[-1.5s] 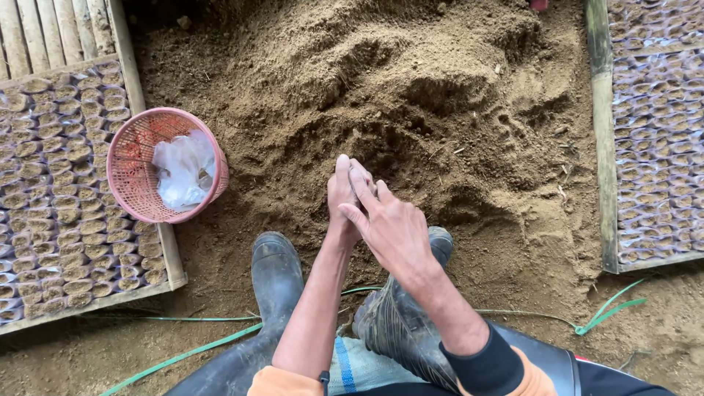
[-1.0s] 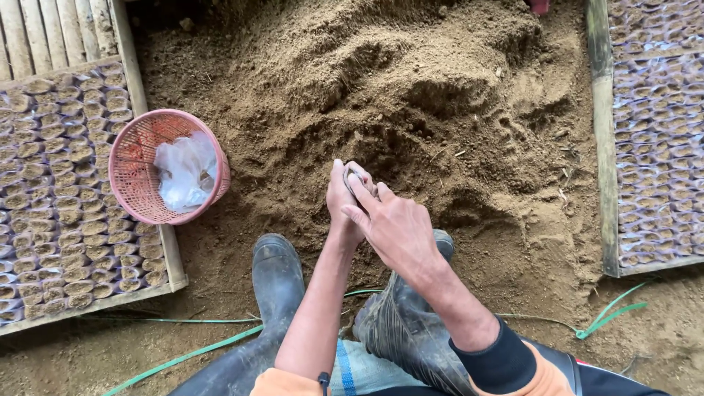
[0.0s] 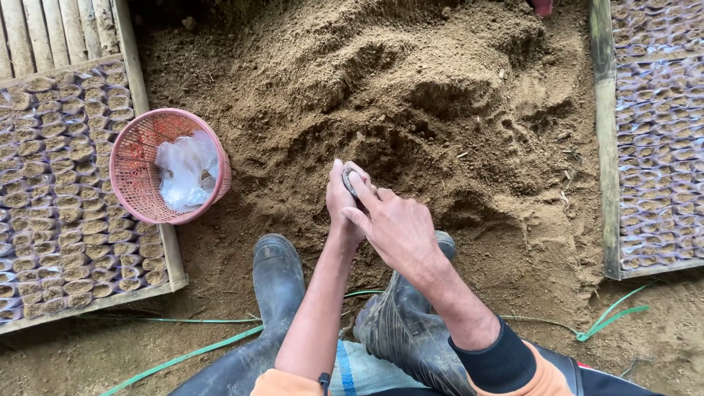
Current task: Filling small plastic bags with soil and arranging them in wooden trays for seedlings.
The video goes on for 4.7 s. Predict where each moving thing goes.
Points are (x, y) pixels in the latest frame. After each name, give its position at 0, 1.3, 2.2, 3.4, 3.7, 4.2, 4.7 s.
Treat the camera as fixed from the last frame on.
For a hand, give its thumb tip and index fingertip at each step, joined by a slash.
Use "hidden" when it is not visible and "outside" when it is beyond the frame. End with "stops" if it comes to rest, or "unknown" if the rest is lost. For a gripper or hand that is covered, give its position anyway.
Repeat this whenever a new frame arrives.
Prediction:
right hand: (342, 210)/(354, 181) (346, 206)/(359, 182) (349, 201)/(356, 173) (368, 179)/(366, 174) (364, 179)/(365, 172) (363, 178)/(366, 172) (381, 159)/(379, 164)

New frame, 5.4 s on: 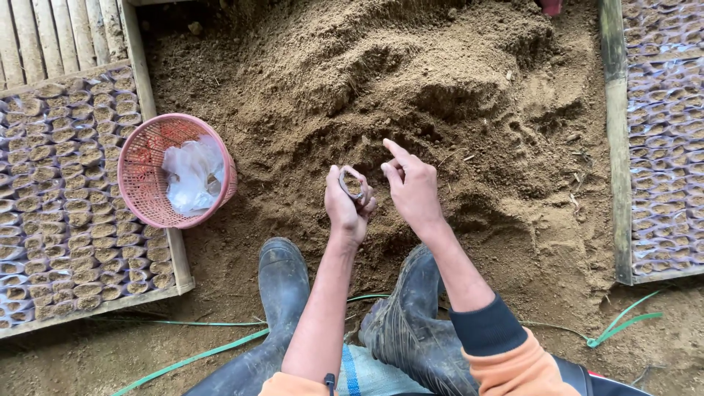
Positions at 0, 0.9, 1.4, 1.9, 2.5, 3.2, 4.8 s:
small soil-filled plastic bag: (353, 185) (348, 182) (358, 178) (357, 180) (342, 191) (401, 167) hidden
left hand: (333, 165)/(358, 180) (331, 164)/(360, 184) (343, 164)/(364, 183) (338, 162)/(362, 184) (313, 172)/(347, 188) (375, 175)/(368, 179) outside
right hand: (388, 165)/(384, 143) (374, 196)/(350, 183) (377, 192)/(354, 180) (377, 199)/(353, 179) (373, 199)/(360, 167) (394, 200)/(396, 178) outside

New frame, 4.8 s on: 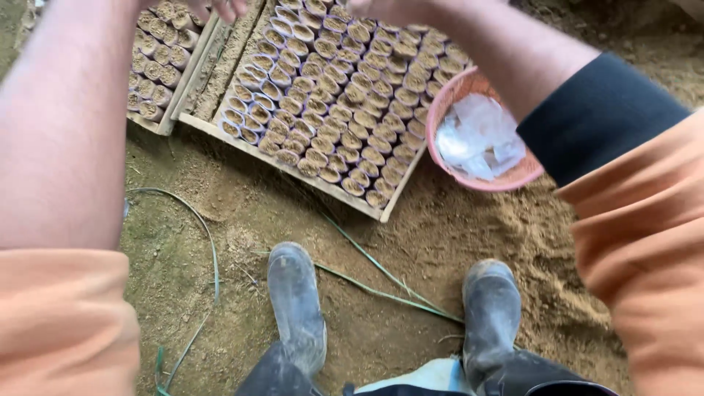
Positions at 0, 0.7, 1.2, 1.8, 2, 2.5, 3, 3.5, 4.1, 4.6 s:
small soil-filled plastic bag: hidden (258, 3) (268, 1) (276, 3) outside outside outside outside stops
left hand: (234, 7)/(242, 32) (245, 20)/outside (264, 10)/outside (272, 12)/outside (271, 10)/outside (273, 10)/outside (271, 12)/outside (271, 12)/outside (271, 14)/outside (263, 17)/outside
right hand: (356, 37)/(359, 31) (260, 14)/outside outside/(281, 1) outside outside outside outside (294, 3)/outside (290, 2)/outside outside

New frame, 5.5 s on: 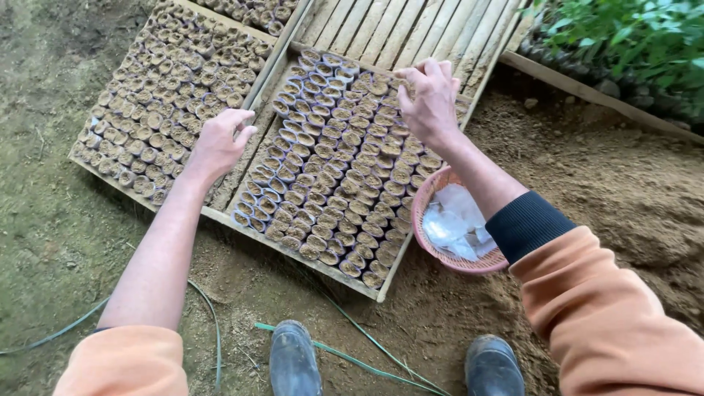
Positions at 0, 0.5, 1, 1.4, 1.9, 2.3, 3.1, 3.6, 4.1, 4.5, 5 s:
small clear plastic bag: hidden hidden hidden hidden hidden hidden hidden hidden hidden (533, 210) (686, 354)
left hand: (254, 128)/(255, 114) (322, 173)/(326, 161) outside outside outside outside (620, 269)/(620, 266) (440, 227)/(440, 204) (449, 202)/(447, 200) (538, 214)/(528, 211) (697, 353)/(686, 359)
right hand: (400, 87)/(398, 74) (538, 186)/(524, 161) outside outside (653, 307)/(665, 297) (667, 309)/(663, 310) (598, 350)/(636, 312) (579, 334)/(586, 315) (619, 331)/(614, 320) (628, 338)/(624, 318) (703, 362)/(698, 337)

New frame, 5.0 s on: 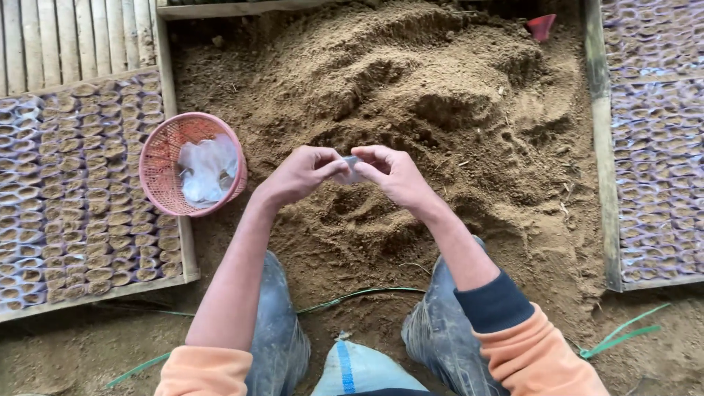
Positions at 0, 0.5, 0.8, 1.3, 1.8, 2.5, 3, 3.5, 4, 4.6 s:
small clear plastic bag: (348, 169) (362, 170) (361, 172) (369, 155) (357, 163) (353, 167) (321, 154) (346, 181) (360, 195) (360, 194)
left hand: (348, 164)/(350, 173) (356, 178)/(361, 180) (342, 161)/(345, 162) (335, 147)/(341, 151) (354, 165)/(339, 149) (349, 164)/(338, 150) (311, 146)/(295, 128) (354, 184)/(361, 167) (368, 217)/(372, 199) (367, 219)/(366, 211)
right hand: (357, 168)/(352, 152) (362, 172)/(362, 163) (364, 167)/(366, 172) (373, 152)/(372, 153) (361, 160)/(363, 160) (353, 172)/(354, 163) (372, 198)/(377, 166) (385, 203)/(374, 191) (367, 198)/(354, 173) (390, 203)/(378, 169)

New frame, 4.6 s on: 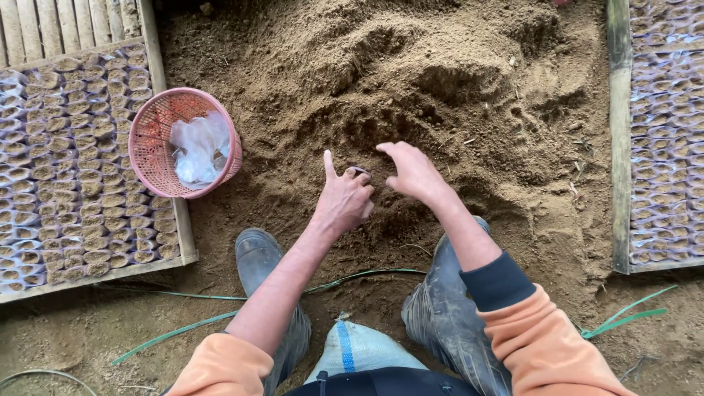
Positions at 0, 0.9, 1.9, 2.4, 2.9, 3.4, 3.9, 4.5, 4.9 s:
left hand: (366, 200)/(366, 193) (364, 188)/(366, 183) (357, 186)/(362, 186) (362, 191)/(364, 191) (361, 195)/(362, 195) stops
right hand: (390, 184)/(379, 148) (383, 195)/(347, 161) (364, 179)/(349, 165) (386, 170)/(383, 159) (383, 159)/(385, 159) (379, 153)/(378, 155) (374, 157)/(384, 166) (381, 153)/(373, 164) (387, 160)/(368, 148)

